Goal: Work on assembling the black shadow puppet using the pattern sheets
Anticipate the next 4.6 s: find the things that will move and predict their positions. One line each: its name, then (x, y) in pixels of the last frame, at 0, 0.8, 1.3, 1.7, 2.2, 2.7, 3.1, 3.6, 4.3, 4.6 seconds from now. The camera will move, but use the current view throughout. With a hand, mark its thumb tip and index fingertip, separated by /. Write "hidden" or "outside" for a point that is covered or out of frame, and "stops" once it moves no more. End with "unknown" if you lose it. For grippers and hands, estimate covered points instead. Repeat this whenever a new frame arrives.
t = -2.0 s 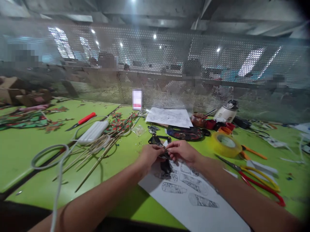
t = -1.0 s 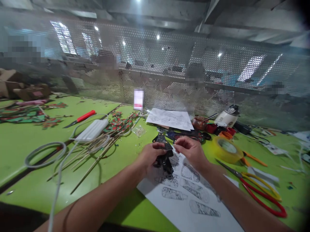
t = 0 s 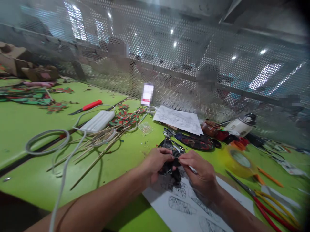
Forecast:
black jointed shadow puppet with white back: (173, 160) (176, 163) (177, 163) (176, 164) (179, 164) (180, 165) (184, 164) (182, 165) stops
left hand: (176, 158)/(173, 154) (176, 161)/(176, 159) (178, 164)/(178, 163) (180, 164)/(177, 162) (182, 161)/(180, 159) (182, 161)/(181, 159) (182, 165)/(183, 154) (183, 169)/(181, 167) (183, 172)/(179, 168) (182, 169)/(180, 168)
right hand: (184, 165)/(179, 165) (187, 175)/(181, 173) (188, 179)/(179, 179) (185, 175)/(178, 179) (183, 164)/(184, 170) (182, 168)/(184, 170) (192, 163)/(189, 164) (188, 167)/(185, 166) (184, 168)/(185, 171) (183, 167)/(184, 171)

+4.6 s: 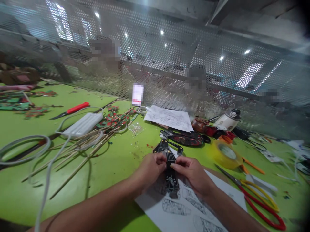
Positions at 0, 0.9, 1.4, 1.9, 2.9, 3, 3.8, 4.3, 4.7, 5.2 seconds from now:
left hand: (171, 167)/(169, 166) (172, 164)/(169, 166) (170, 169)/(171, 166) (173, 168)/(175, 167) (172, 164)/(170, 161) (173, 165)/(171, 161) (173, 164)/(168, 166) (166, 167)/(169, 169) stops

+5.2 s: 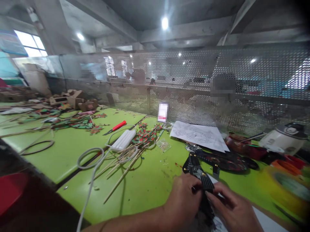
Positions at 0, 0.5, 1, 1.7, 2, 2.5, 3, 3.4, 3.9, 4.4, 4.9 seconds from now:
left hand: (199, 191)/(207, 198) (203, 194)/(209, 198) (211, 183)/(207, 191) (206, 179)/(201, 190) (206, 177)/(202, 188) (208, 182)/(204, 193) (209, 187)/(202, 191) (207, 188)/(202, 192) (210, 186)/(203, 192) (215, 190)/(202, 194) (210, 188)/(204, 194)
right hand: (206, 195)/(209, 200) (208, 190)/(210, 192) (212, 183)/(211, 192) (208, 186)/(208, 191) (208, 194)/(204, 189) (212, 186)/(208, 194) (209, 186)/(210, 196) (208, 188)/(210, 197) (208, 188)/(211, 199) (210, 189)/(211, 199) (209, 188)/(209, 196)

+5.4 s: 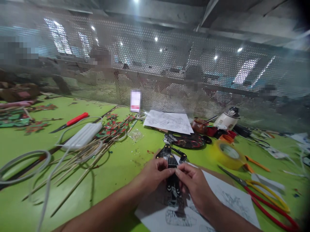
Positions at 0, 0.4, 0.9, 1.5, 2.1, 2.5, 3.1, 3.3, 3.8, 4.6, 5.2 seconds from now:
left hand: (178, 170)/(167, 173) (177, 169)/(166, 171) (175, 167)/(167, 167) (175, 163)/(171, 176) (177, 172)/(174, 175) unknown
right hand: (174, 170)/(175, 176) (173, 170)/(174, 176) (175, 168)/(176, 175) (173, 173)/(171, 178) (177, 170)/(173, 167) (175, 170)/(175, 169) (176, 171)/(176, 171) (177, 172)/(177, 175) (179, 171)/(176, 168) (182, 176)/(182, 180) (181, 175)/(183, 180)

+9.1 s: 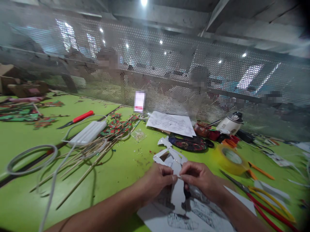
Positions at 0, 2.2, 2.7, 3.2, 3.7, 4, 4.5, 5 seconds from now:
right hand: (181, 178)/(182, 178) (177, 177)/(179, 180) (178, 181)/(180, 178) (176, 174)/(178, 172) (178, 170)/(177, 164) (178, 169)/(177, 162) (178, 169)/(175, 164) (180, 171)/(177, 177)

